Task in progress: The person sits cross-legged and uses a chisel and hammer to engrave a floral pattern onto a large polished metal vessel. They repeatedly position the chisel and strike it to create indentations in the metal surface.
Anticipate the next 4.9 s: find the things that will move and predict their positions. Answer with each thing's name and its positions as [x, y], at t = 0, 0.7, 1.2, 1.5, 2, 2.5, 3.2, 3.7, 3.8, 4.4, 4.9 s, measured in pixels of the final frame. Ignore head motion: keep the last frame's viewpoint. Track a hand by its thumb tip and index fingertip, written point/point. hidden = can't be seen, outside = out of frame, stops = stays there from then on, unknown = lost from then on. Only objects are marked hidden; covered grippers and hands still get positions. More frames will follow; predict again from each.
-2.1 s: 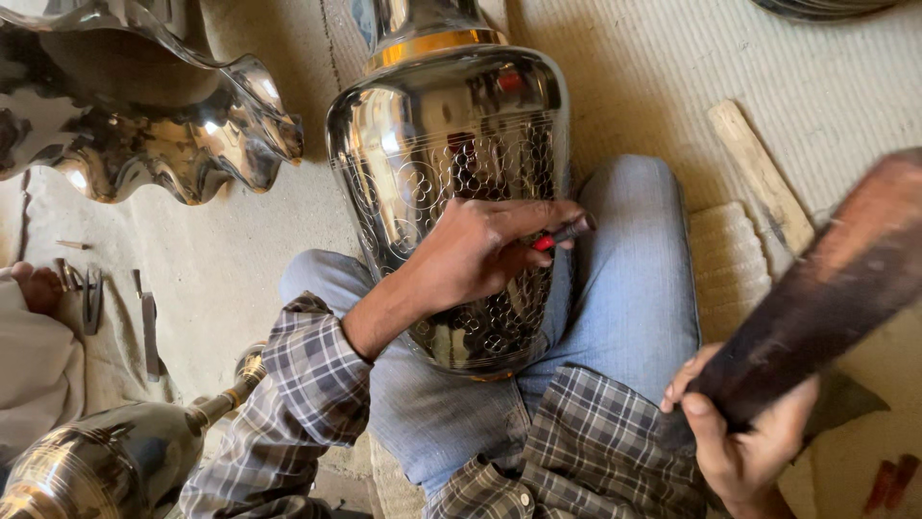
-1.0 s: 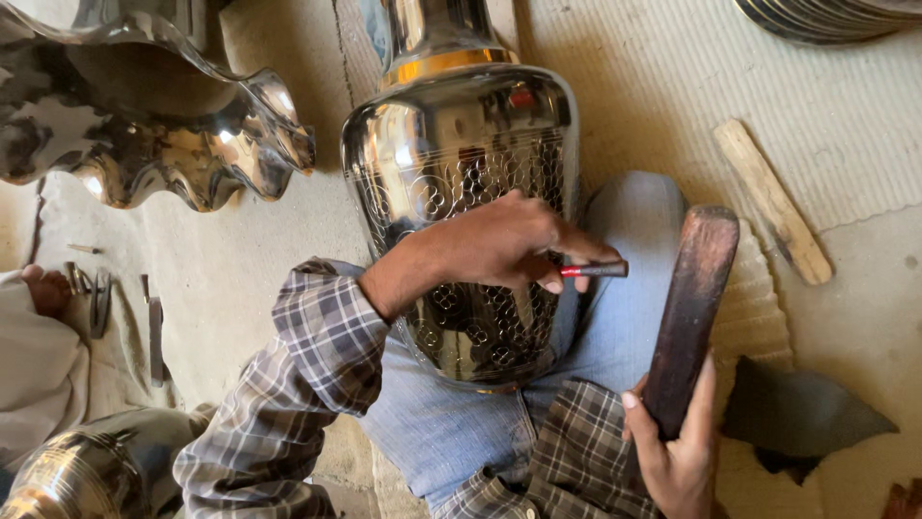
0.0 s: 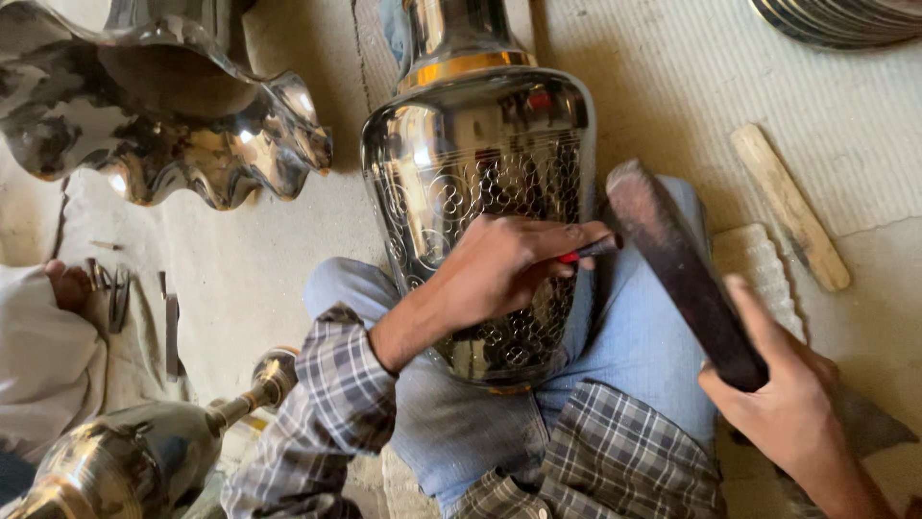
small metal chisel with red band: [588, 251] [532, 243] [538, 245] [566, 249] [593, 246] [594, 264] [553, 245] [494, 265] [486, 264] [473, 270] [559, 287]
dark wooden mallet stick: [687, 277] [646, 237] [883, 215] [672, 263] [715, 308] [757, 298] [821, 216] [605, 244] [579, 233] [644, 274] [726, 322]
left hand: [554, 268]/[605, 233] [533, 258]/[526, 214] [533, 263]/[536, 220] [544, 260]/[580, 230] [560, 257]/[604, 235] [560, 273]/[609, 252] [534, 264]/[553, 221] [504, 263]/[482, 233] [500, 264]/[474, 240] [484, 277]/[465, 257] [551, 300]/[572, 266]
right hand: [710, 366]/[744, 279] [740, 320]/[714, 223] [761, 336]/[788, 314] [713, 348]/[730, 276] [685, 368]/[749, 307] [710, 369]/[795, 300] [716, 311]/[749, 274] [741, 277]/[638, 229] [726, 272]/[622, 222] [670, 318]/[698, 245] [670, 413]/[712, 352]

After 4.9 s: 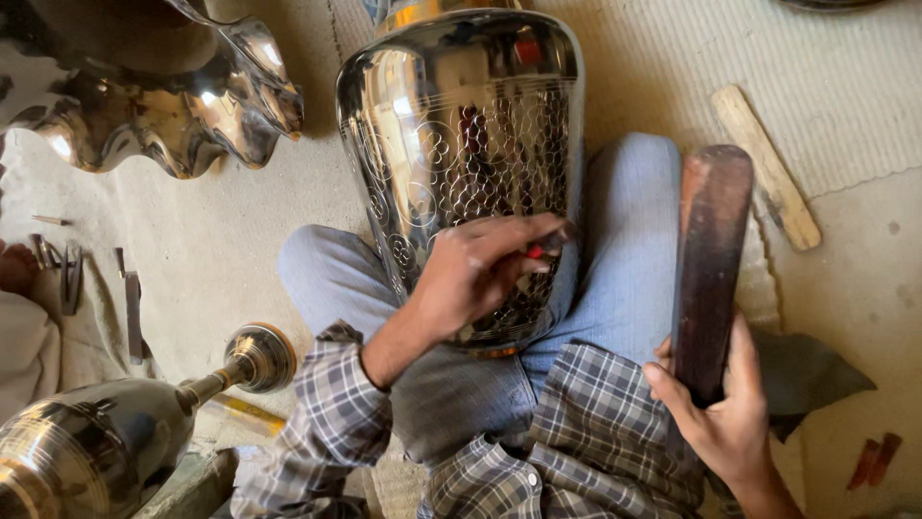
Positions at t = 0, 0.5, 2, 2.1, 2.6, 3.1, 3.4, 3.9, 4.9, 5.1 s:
small metal chisel with red band: [547, 244] [554, 245] [593, 287] [592, 287] [590, 294] [523, 200] [541, 212] [551, 219] [601, 243] [602, 252]
dark wooden mallet stick: [709, 277] [808, 314] [664, 314] [695, 310] [761, 335] [786, 325] [756, 269] [846, 237] [710, 280] [716, 287]
left hand: [539, 258]/[561, 220] [543, 262]/[572, 218] [563, 302]/[613, 295] [568, 304]/[625, 292] [563, 311]/[620, 300] [531, 221]/[534, 176] [551, 233]/[547, 186] [546, 238]/[548, 198] [574, 263]/[613, 232] [580, 268]/[621, 237]
right hand: [655, 368]/[695, 307] [720, 402]/[818, 333] [614, 382]/[687, 336] [627, 378]/[703, 333] [660, 390]/[758, 350] [663, 343]/[690, 327] [670, 336]/[716, 309] [740, 312]/[885, 254] [665, 352]/[720, 280] [665, 350]/[711, 291]

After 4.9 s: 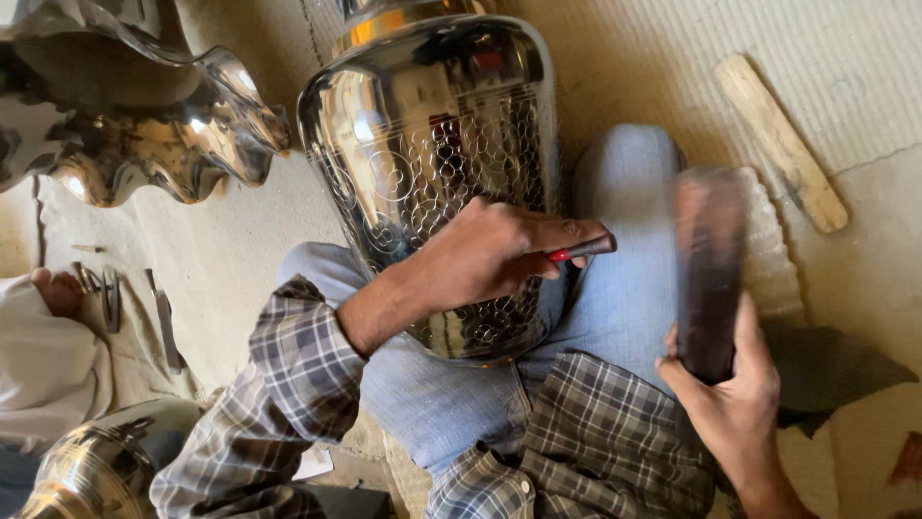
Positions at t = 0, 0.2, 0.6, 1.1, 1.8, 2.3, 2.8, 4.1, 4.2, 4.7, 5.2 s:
small metal chisel with red band: [582, 249] [582, 260] [572, 258] [569, 254] [591, 266] [577, 245] [510, 217] [563, 232] [564, 234] [586, 245] [567, 228]
dark wooden mallet stick: [709, 277] [715, 285] [689, 296] [741, 274] [757, 294] [684, 304] [677, 235] [759, 211] [657, 260] [784, 283] [717, 257]
left hand: [555, 271]/[593, 237] [561, 277]/[600, 243] [545, 275]/[584, 246] [533, 266]/[578, 235] [558, 288]/[618, 258] [544, 261]/[584, 233] [517, 233]/[511, 195] [544, 251]/[582, 206] [547, 246]/[582, 206] [555, 262]/[607, 235] [531, 233]/[572, 213]
right hand: [662, 355]/[720, 276] [661, 354]/[709, 289] [669, 359]/[726, 287] [678, 351]/[766, 275] [675, 358]/[763, 290] [670, 368]/[723, 294] [712, 309]/[729, 227] [696, 312]/[783, 217] [679, 336]/[698, 250] [687, 349]/[817, 275] [673, 335]/[742, 248]

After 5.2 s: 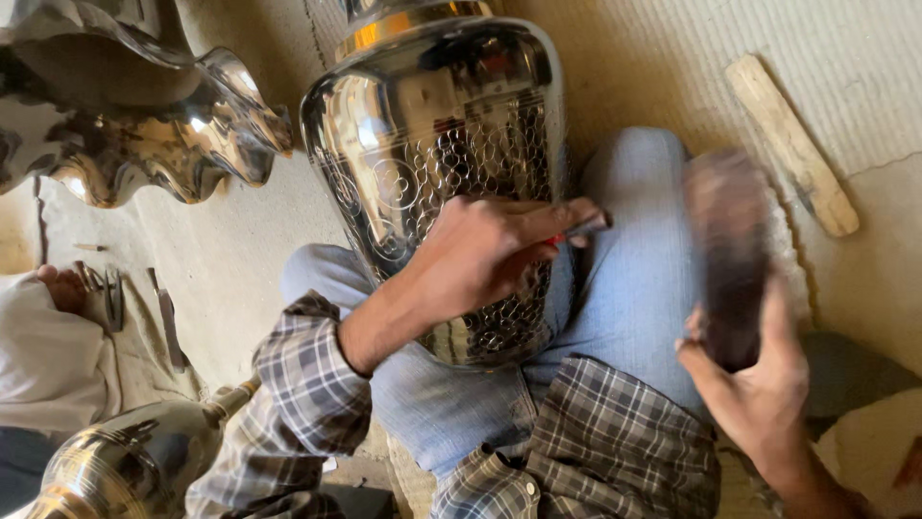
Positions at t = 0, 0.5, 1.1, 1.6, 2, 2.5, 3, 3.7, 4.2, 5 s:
small metal chisel with red band: [576, 231] [520, 226] [500, 236] [477, 224] [521, 215] [535, 221] [489, 218] [427, 241] [434, 242] [446, 243]
dark wooden mallet stick: [729, 259] [709, 175] [631, 222] [741, 130] [651, 183] [655, 194] [621, 197] [559, 201] [522, 211] [544, 188]
left hand: [540, 236]/[582, 216] [515, 238]/[523, 200] [512, 242]/[501, 222] [495, 234]/[474, 206] [521, 228]/[516, 191] [524, 241]/[536, 206] [499, 227]/[485, 196] [463, 245]/[425, 230] [471, 241]/[455, 228] [475, 243]/[445, 232]
right hand: [683, 338]/[754, 251] [726, 267]/[774, 169] [735, 275]/[682, 194] [735, 266]/[749, 184] [726, 263]/[709, 156] [730, 265]/[714, 177] [718, 266]/[678, 173] [686, 234]/[596, 197] [680, 222]/[549, 197] [701, 218]/[579, 169]

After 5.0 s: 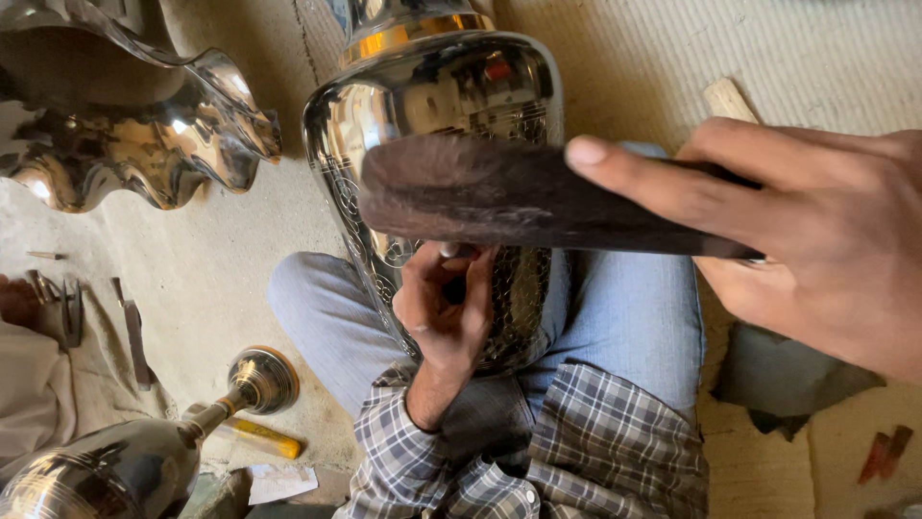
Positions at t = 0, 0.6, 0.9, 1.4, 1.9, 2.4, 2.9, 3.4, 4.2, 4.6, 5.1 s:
small metal chisel with red band: [454, 251] [547, 225] [569, 238] [548, 228] [469, 243] [391, 238] [519, 204] [555, 240] [524, 219] [487, 221] [449, 233]
dark wooden mallet stick: [555, 198] [653, 244] [767, 261] [709, 226] [591, 212] [760, 256] [777, 298] [790, 314] [689, 211] [646, 180] [568, 139]
left hand: [481, 251]/[454, 240] [515, 232]/[549, 205] [531, 248]/[579, 223] [515, 241]/[549, 212] [482, 245]/[456, 205] [404, 255]/[377, 227] [519, 228]/[531, 171] [529, 249]/[578, 223] [511, 237]/[534, 202] [491, 238]/[480, 193] [470, 247]/[427, 210]
right hand: [701, 228]/[593, 180] [676, 300]/[695, 230] [684, 326]/[752, 271] [683, 307]/[723, 209] [713, 256]/[625, 189] [664, 292]/[698, 269] [670, 363]/[713, 339] [690, 365]/[793, 315] [688, 298]/[731, 210] [691, 270]/[689, 162] [675, 236]/[595, 148]

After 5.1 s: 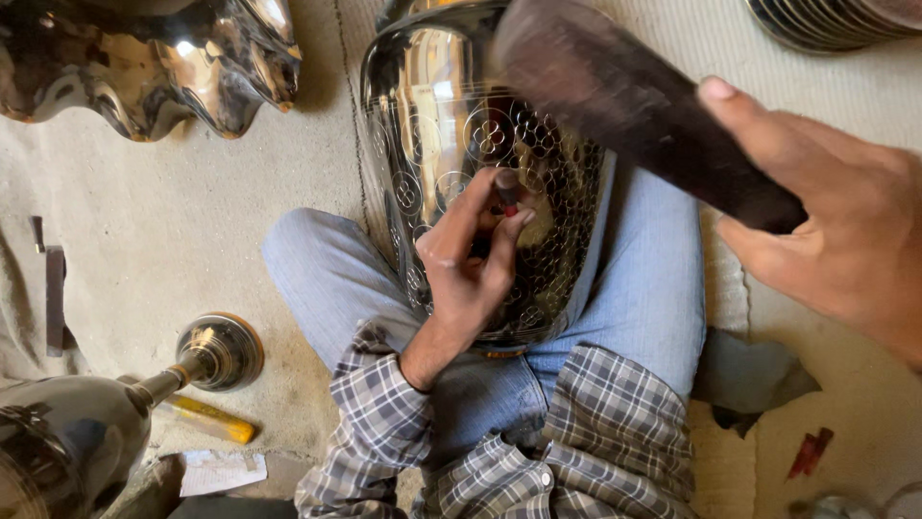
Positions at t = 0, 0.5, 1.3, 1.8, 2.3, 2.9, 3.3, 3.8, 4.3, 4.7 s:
small metal chisel with red band: [507, 195] [536, 199] [581, 207] [602, 240] [580, 225] [499, 212] [508, 214] [518, 216] [541, 209] [578, 227]
dark wooden mallet stick: [648, 115] [604, 193] [723, 211] [684, 268] [722, 246] [619, 168] [557, 206] [643, 195] [858, 151] [726, 210]
left hand: [520, 214]/[495, 166] [504, 225]/[470, 200] [561, 221]/[594, 186] [564, 245]/[625, 228] [539, 234]/[590, 209] [512, 226]/[492, 183] [493, 241]/[470, 220] [528, 228]/[512, 186] [540, 230]/[546, 182] [540, 239]/[591, 206]
right hand: [727, 219]/[685, 122] [751, 226]/[641, 169] [704, 289]/[753, 207] [676, 326]/[738, 262] [688, 299]/[740, 242] [714, 235]/[671, 151] [711, 221]/[584, 185] [738, 257]/[688, 176] [746, 260]/[766, 227] [711, 284]/[766, 197]

